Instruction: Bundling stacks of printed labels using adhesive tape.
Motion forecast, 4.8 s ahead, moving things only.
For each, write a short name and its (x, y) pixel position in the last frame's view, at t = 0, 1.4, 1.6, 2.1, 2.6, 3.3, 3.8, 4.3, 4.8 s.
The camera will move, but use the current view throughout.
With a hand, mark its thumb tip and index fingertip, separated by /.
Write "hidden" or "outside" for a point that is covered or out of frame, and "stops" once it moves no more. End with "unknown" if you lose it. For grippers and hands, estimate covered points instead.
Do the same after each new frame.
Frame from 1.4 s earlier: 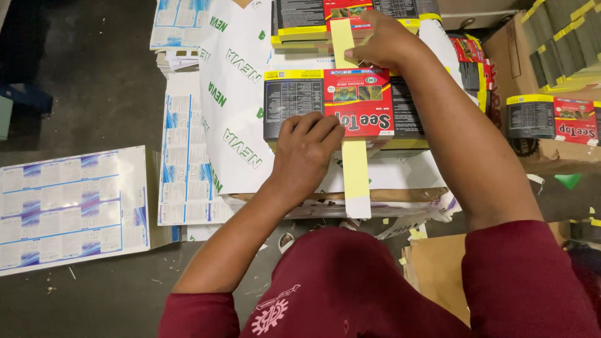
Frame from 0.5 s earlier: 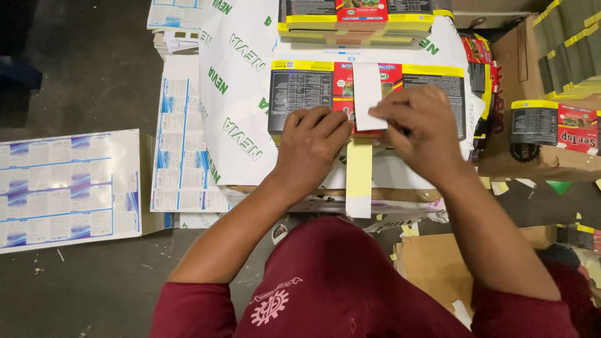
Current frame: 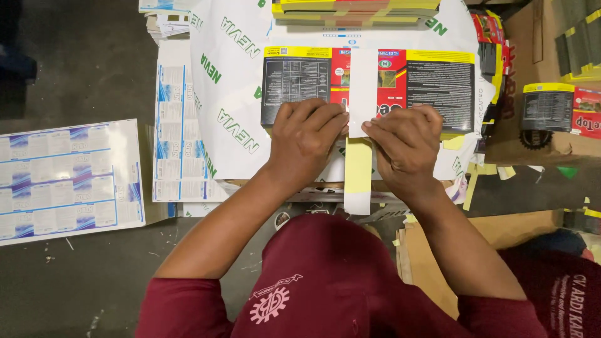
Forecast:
yellow-backed white tape strip: (362, 117) (362, 123) (366, 105) (366, 90) stops
yellow-backed white tape strip: hidden hidden hidden hidden hidden hidden (468, 128) (466, 129) (520, 141)
left hand: (343, 129)/(345, 115) (345, 132)/(348, 115) (340, 131)/(348, 111) (339, 125)/(344, 111) (340, 124)/(344, 111) (339, 136)/(364, 113) (348, 135)/(363, 115) (341, 132)/(350, 120) (353, 129)/(365, 105)
right hand: (370, 132)/(366, 127) (372, 182)/(371, 186) (388, 121)/(388, 125) (364, 73)/(371, 62) (362, 65)/(386, 46) (502, 80)/(520, 66) (460, 136)/(464, 140) (466, 135)/(464, 138) (516, 166)/(514, 164)

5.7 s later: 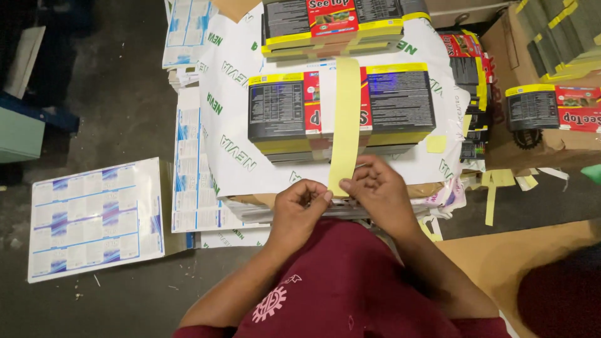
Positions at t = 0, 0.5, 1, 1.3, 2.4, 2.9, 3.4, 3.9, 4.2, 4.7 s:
yellow-backed white tape strip: (347, 127) (375, 99) (375, 104) (375, 104) (384, 102) (345, 102) (347, 110) (335, 104) stops
small yellow tape backing scrap: hidden hidden hidden hidden hidden hidden (479, 120) (435, 74) stops
left hand: (329, 196)/(329, 197) (357, 188)/(358, 184) (363, 190)/(365, 185) (361, 191)/(362, 184) (359, 189)/(357, 185) (361, 172)/(360, 178) (333, 167)/(334, 177) (297, 157)/(310, 174) (226, 13)/(225, 31) (266, 20)/(264, 36)
right hand: (344, 185)/(346, 172) (367, 188)/(383, 169) (369, 186)/(388, 170) (370, 182)/(384, 176) (371, 184)/(373, 170) (371, 181)/(370, 176) (502, 120)/(511, 124) (467, 62)/(470, 56) (404, 7)/(403, 10) (385, 19)/(393, 19)

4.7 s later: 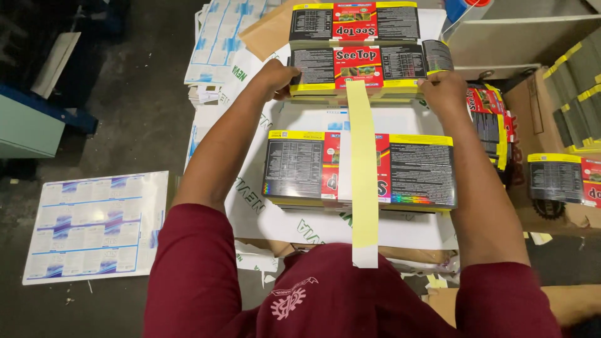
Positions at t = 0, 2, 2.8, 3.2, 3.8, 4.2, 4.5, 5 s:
stack of SeeTop labels: (358, 68) (367, 77) (242, 146) outside (316, 275) (330, 234) (325, 229) (355, 209)
left hand: (298, 69)/(294, 82) outside/(275, 10) (115, 64)/(126, 89) (199, 172)/(212, 149) (263, 176)/(237, 132) (265, 168)/(256, 152) (264, 172)/(255, 146) (258, 178)/(253, 154)
right hand: (420, 81)/(427, 82) (375, 210)/(374, 176) (453, 113)/(426, 97) (499, 179)/(468, 151) (446, 177)/(465, 139) (449, 163)/(461, 137) (449, 169)/(451, 141) (454, 176)/(462, 153)

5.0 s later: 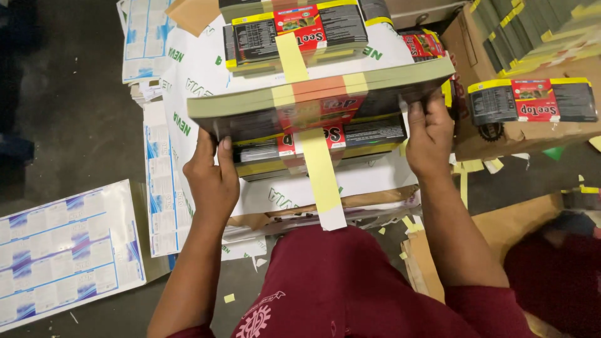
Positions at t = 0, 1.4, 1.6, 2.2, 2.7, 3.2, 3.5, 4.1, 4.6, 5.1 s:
yellow-backed white tape strip: (315, 146) (315, 146) (315, 146) (315, 146) (315, 146) (315, 146) (315, 146) (318, 172) (304, 172) (298, 146)
stack of SeeTop labels: (321, 105) (310, 77) (310, 89) (308, 115) (306, 118) (306, 121) (299, 125) stops
left hand: (225, 142)/(214, 116) (206, 112)/(210, 106) (200, 121)/(205, 121) (215, 143)/(218, 148) (215, 147)/(211, 155) (291, 162)/(292, 151) (287, 165)/(291, 152) (285, 163)/(288, 149) (287, 162)/(287, 151) (293, 163)/(287, 150)
right hand: (413, 103)/(416, 80) (408, 79)/(402, 79) (418, 86)/(407, 83) (404, 109)/(401, 102) (397, 115)/(399, 106) (400, 116)/(398, 106) (404, 54)/(405, 35) (298, 65)/(305, 50) (306, 62)/(303, 53) (325, 157)/(312, 153)

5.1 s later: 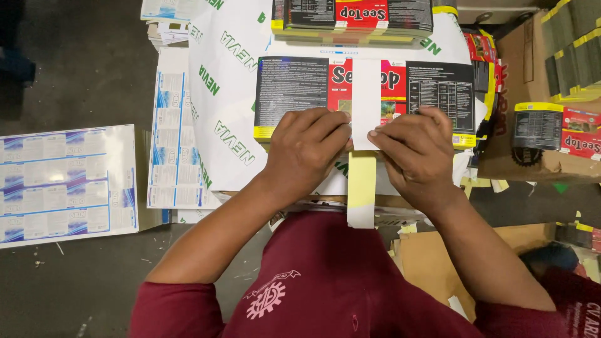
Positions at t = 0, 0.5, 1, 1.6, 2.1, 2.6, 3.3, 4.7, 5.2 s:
yellow-backed white tape strip: (364, 127) (369, 130) (369, 127) (367, 133) (376, 113) (377, 106) (356, 84) stops
stack of SeeTop labels: (365, 101) (369, 103) (368, 103) (367, 98) (373, 102) (375, 99) (340, 82) stops
yellow-backed white tape strip: hidden hidden hidden hidden hidden hidden (556, 154) (461, 137) (534, 192)
left hand: (349, 144)/(347, 129) (340, 148)/(354, 129) (353, 147)/(354, 132) (349, 145)/(353, 129) (343, 147)/(356, 131) (347, 144)/(354, 129) (348, 147)/(380, 126) unknown
right hand: (382, 145)/(372, 138) (381, 165)/(375, 145) (370, 146)/(375, 143) (388, 179)/(386, 191) (379, 99)/(392, 85) (380, 96)/(400, 92) (379, 41)/(403, 3) (459, 147)/(459, 150) (507, 209)/(498, 198)

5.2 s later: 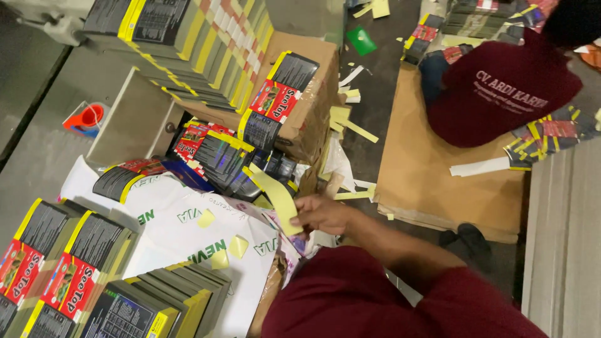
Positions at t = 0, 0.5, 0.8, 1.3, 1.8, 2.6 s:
yellow-backed white tape strip: (279, 197) outside outside outside outside outside
right hand: (290, 222)/(282, 220) outside outside outside outside outside

